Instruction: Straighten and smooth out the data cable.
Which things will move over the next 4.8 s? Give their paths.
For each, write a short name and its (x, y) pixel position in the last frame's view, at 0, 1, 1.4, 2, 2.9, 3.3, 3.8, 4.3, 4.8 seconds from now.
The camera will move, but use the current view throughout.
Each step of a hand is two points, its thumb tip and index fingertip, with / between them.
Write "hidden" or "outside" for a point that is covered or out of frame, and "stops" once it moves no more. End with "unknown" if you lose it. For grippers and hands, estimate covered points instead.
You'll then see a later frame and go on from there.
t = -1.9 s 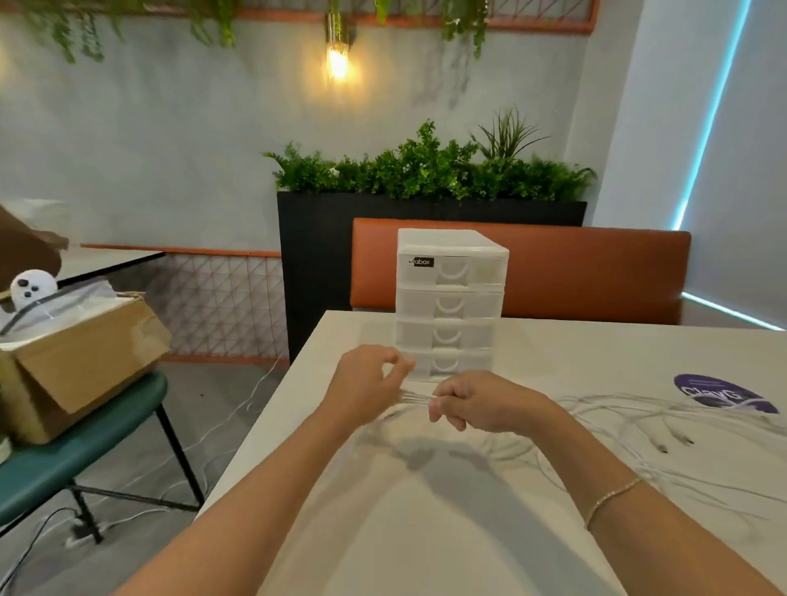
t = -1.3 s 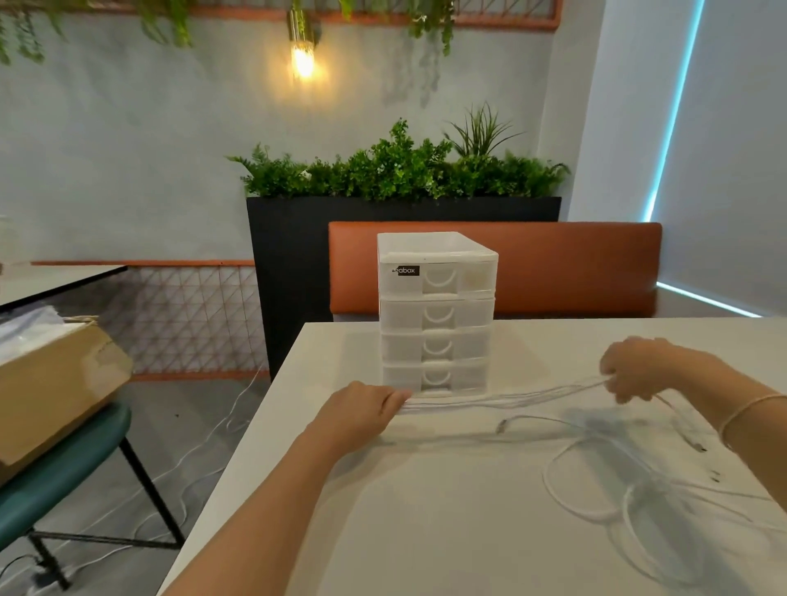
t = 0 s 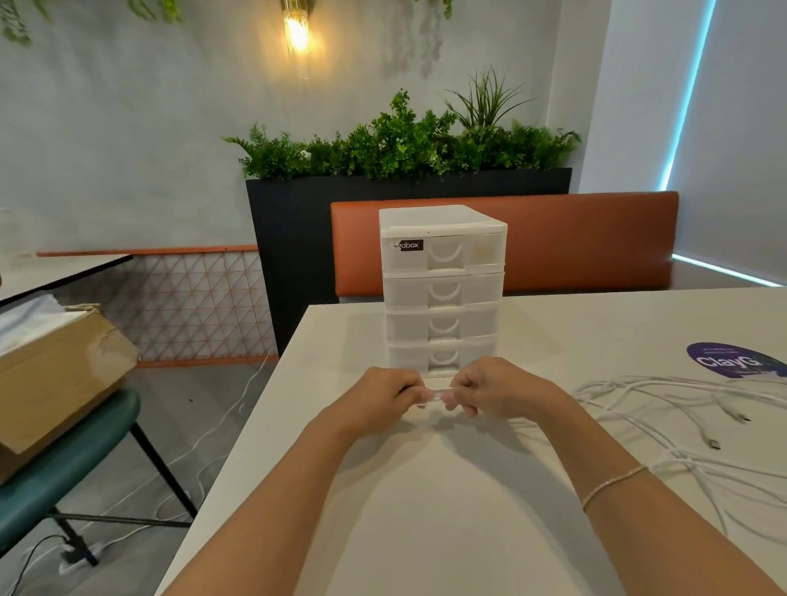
bundle of white data cables: (438, 394) (433, 390) (436, 392) (477, 393) (491, 394) (441, 374) (444, 388) (452, 389) (457, 386)
left hand: (430, 386)/(422, 403) (404, 389)/(414, 396) (393, 404)/(412, 409) (413, 369)/(411, 395) (418, 360)/(418, 386) (422, 358)/(430, 375) (424, 377)/(423, 401) (436, 389)/(433, 416) (451, 372)/(451, 396)
right hand: (438, 392)/(451, 411) (442, 381)/(451, 402) (443, 382)/(452, 403) (490, 430)/(492, 417) (470, 376)/(460, 356) (447, 369)/(456, 398) (455, 392)/(461, 409) (456, 370)/(467, 390) (453, 373)/(461, 398)

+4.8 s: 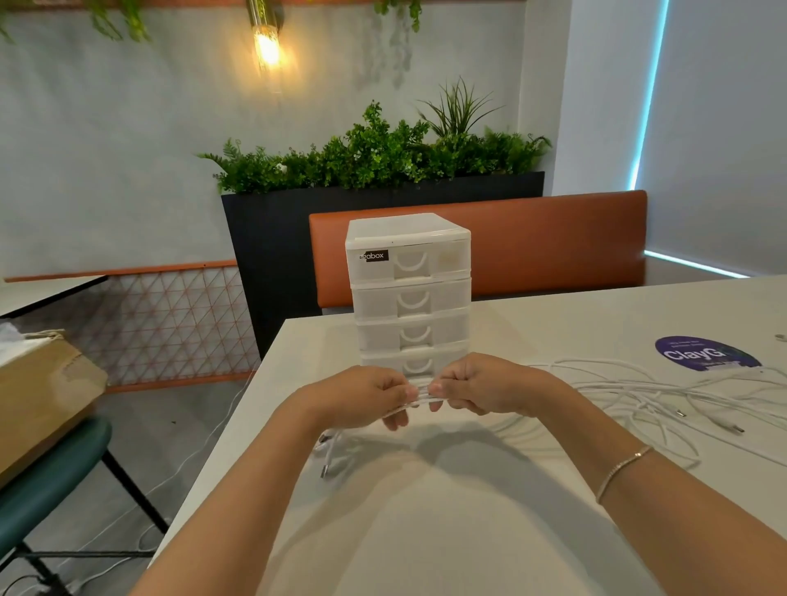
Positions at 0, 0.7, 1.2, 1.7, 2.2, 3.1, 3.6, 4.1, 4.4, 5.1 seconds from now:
bundle of white data cables: (425, 396) (460, 382) (432, 403) (424, 403) (410, 420) (422, 410) (472, 406) (454, 415) (425, 409) (421, 414)
left hand: (419, 382)/(419, 407) (404, 374)/(403, 402) (422, 396)/(425, 420) (399, 399)/(400, 416) (337, 411)/(349, 415) (416, 399)/(425, 399) (405, 401)/(407, 416) (401, 399)/(403, 417) (403, 404)/(401, 422) (412, 407)/(410, 431)
right hand: (421, 383)/(430, 407) (477, 385)/(470, 373) (434, 383)/(438, 402) (435, 393)/(446, 415) (425, 401)/(439, 422) (424, 396)/(427, 414) (507, 417)/(511, 417) (455, 402)/(449, 391) (431, 408)/(429, 412) (426, 405)/(435, 428)

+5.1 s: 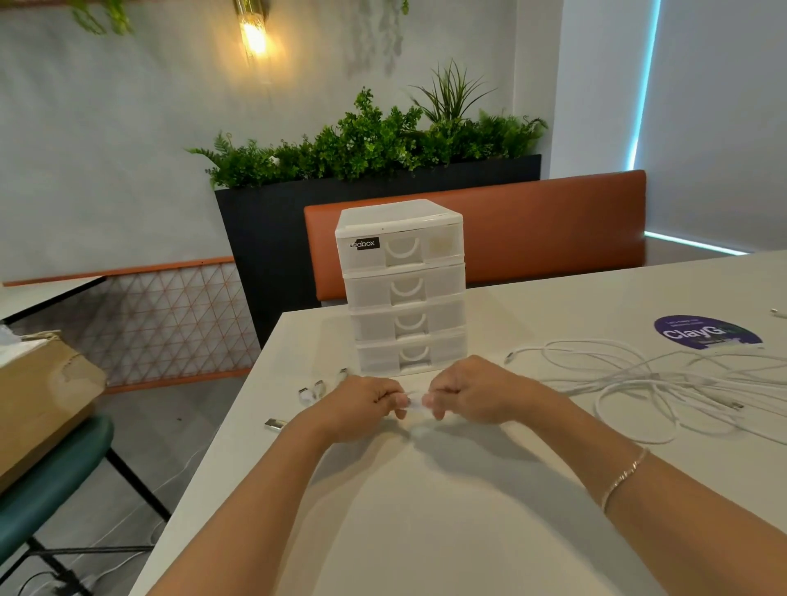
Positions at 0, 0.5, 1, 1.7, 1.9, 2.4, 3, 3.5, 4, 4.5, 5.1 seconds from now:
bundle of white data cables: (417, 401) (418, 386) (423, 380) (417, 406) (435, 393) (477, 382) (513, 354) (523, 352) (434, 382) (437, 388) (444, 391)
left hand: (407, 394)/(407, 418) (396, 377)/(404, 398) (380, 385)/(389, 406) (366, 408)/(375, 380) (433, 392)/(443, 397) (434, 384)/(434, 409) (421, 368)/(431, 385) (400, 360)/(412, 380) (412, 372)/(421, 394) (417, 376)/(423, 398) (408, 387)/(394, 410)
right hand: (421, 391)/(431, 415) (424, 379)/(445, 406) (439, 361)/(448, 391) (430, 384)/(441, 407) (426, 382)/(432, 403) (523, 383)/(521, 379) (602, 325)/(605, 336) (628, 362)/(642, 333) (439, 378)/(447, 391) (445, 383)/(459, 405) (457, 373)/(462, 395)

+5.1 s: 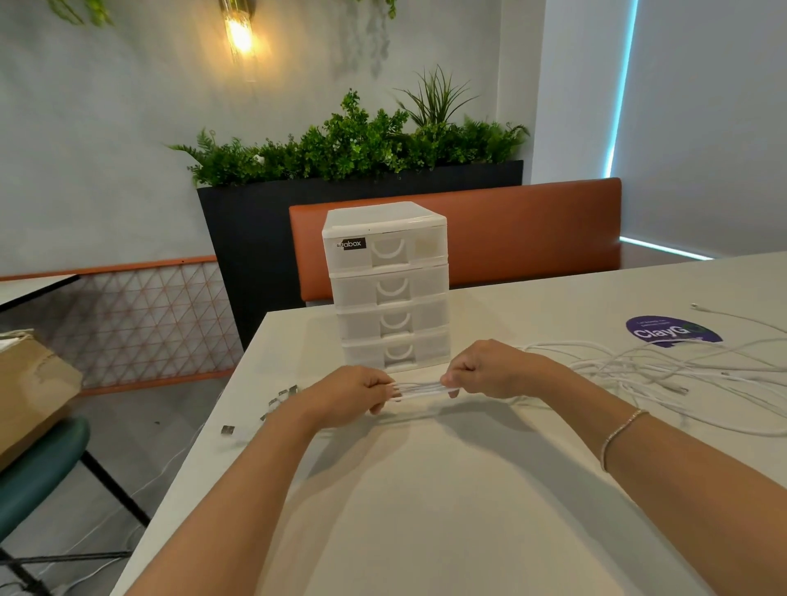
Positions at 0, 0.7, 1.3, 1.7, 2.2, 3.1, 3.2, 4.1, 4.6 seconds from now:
bundle of white data cables: (428, 388) (414, 392) (434, 397) (485, 371) (494, 369) (432, 383) (437, 383) (486, 374) (424, 377)
left hand: (393, 385)/(379, 407) (285, 391)/(283, 399) (427, 385)/(421, 408) (417, 374)/(418, 395) (410, 371)/(406, 393) (417, 378)/(414, 395) (422, 377)/(420, 395) (410, 370)/(409, 391) (397, 359)/(405, 373)
right hand: (440, 371)/(446, 392) (433, 378)/(437, 394) (431, 394)/(440, 392) (556, 368)/(549, 372) (530, 341)/(527, 330) (447, 382)/(450, 386) (453, 387)/(451, 385) (479, 351)/(475, 343) (431, 375)/(440, 400)

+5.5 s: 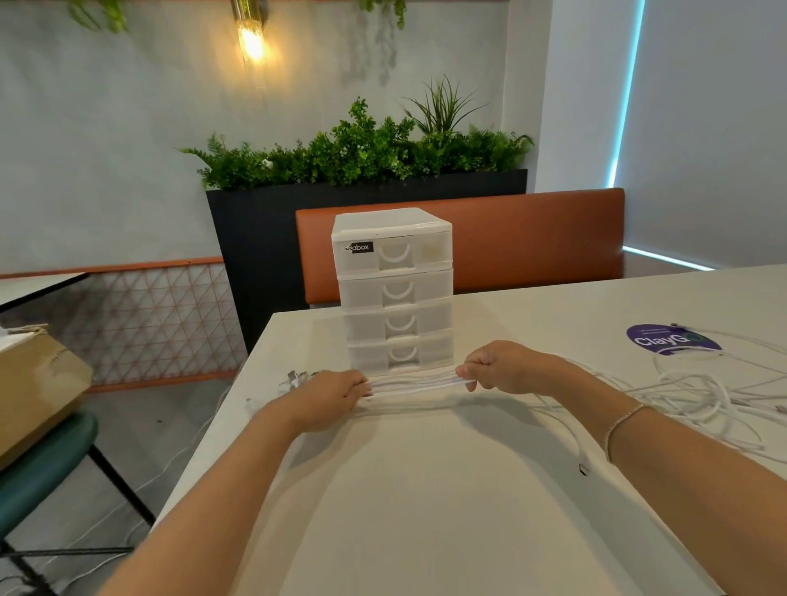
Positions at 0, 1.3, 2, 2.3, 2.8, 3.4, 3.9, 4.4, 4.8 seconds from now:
bundle of white data cables: (437, 380) (435, 377) (428, 382) (419, 383) (435, 377) (442, 369) (432, 366) (449, 364) (448, 365)
left hand: (369, 380)/(365, 399) (404, 359)/(414, 373) (347, 381)/(354, 394) (281, 380)/(291, 392) (424, 360)/(422, 346) (377, 377)/(387, 388) (295, 386)/(305, 392) (450, 366)/(441, 375) (432, 373)/(436, 390)
right hand: (455, 366)/(469, 389) (442, 371)/(450, 395) (447, 360)/(464, 384) (453, 361)/(461, 383) (445, 358)/(452, 380) (456, 349)/(467, 372) (455, 347)/(473, 372) (453, 356)/(465, 375) (453, 355)/(457, 374)

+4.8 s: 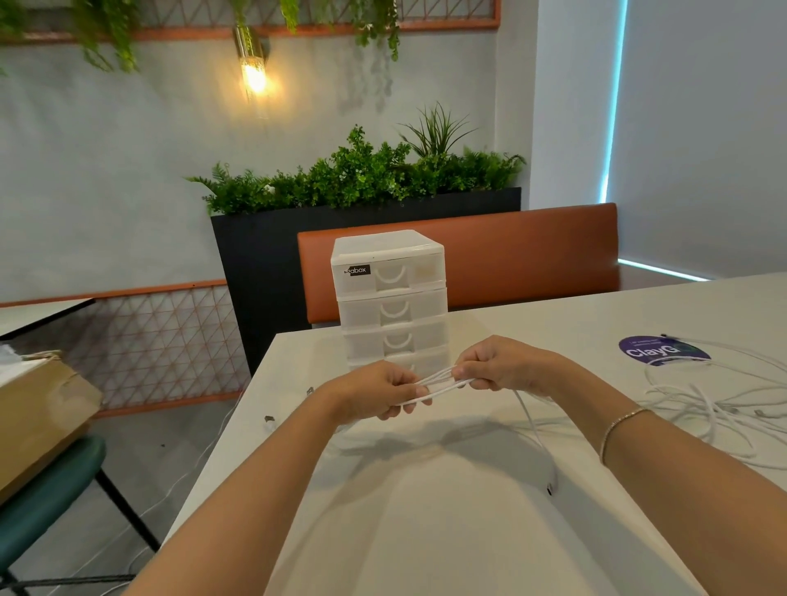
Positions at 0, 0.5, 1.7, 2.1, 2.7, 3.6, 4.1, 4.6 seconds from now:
bundle of white data cables: (444, 380) (434, 370) (441, 384) (447, 376) (495, 366) (492, 380) (428, 375) (442, 375)
left hand: (429, 388)/(433, 404) (356, 381)/(353, 402) (444, 365)/(447, 377) (442, 358)/(451, 387) (415, 360)/(416, 388) (409, 360)/(411, 388) (413, 363)/(416, 386) (425, 365)/(424, 390)
right hand: (448, 370)/(454, 388) (461, 357)/(467, 376) (438, 365)/(450, 389) (444, 369)/(454, 378) (594, 365)/(606, 378) (664, 313)/(675, 308) (421, 376)/(419, 381) (462, 381)/(457, 382)

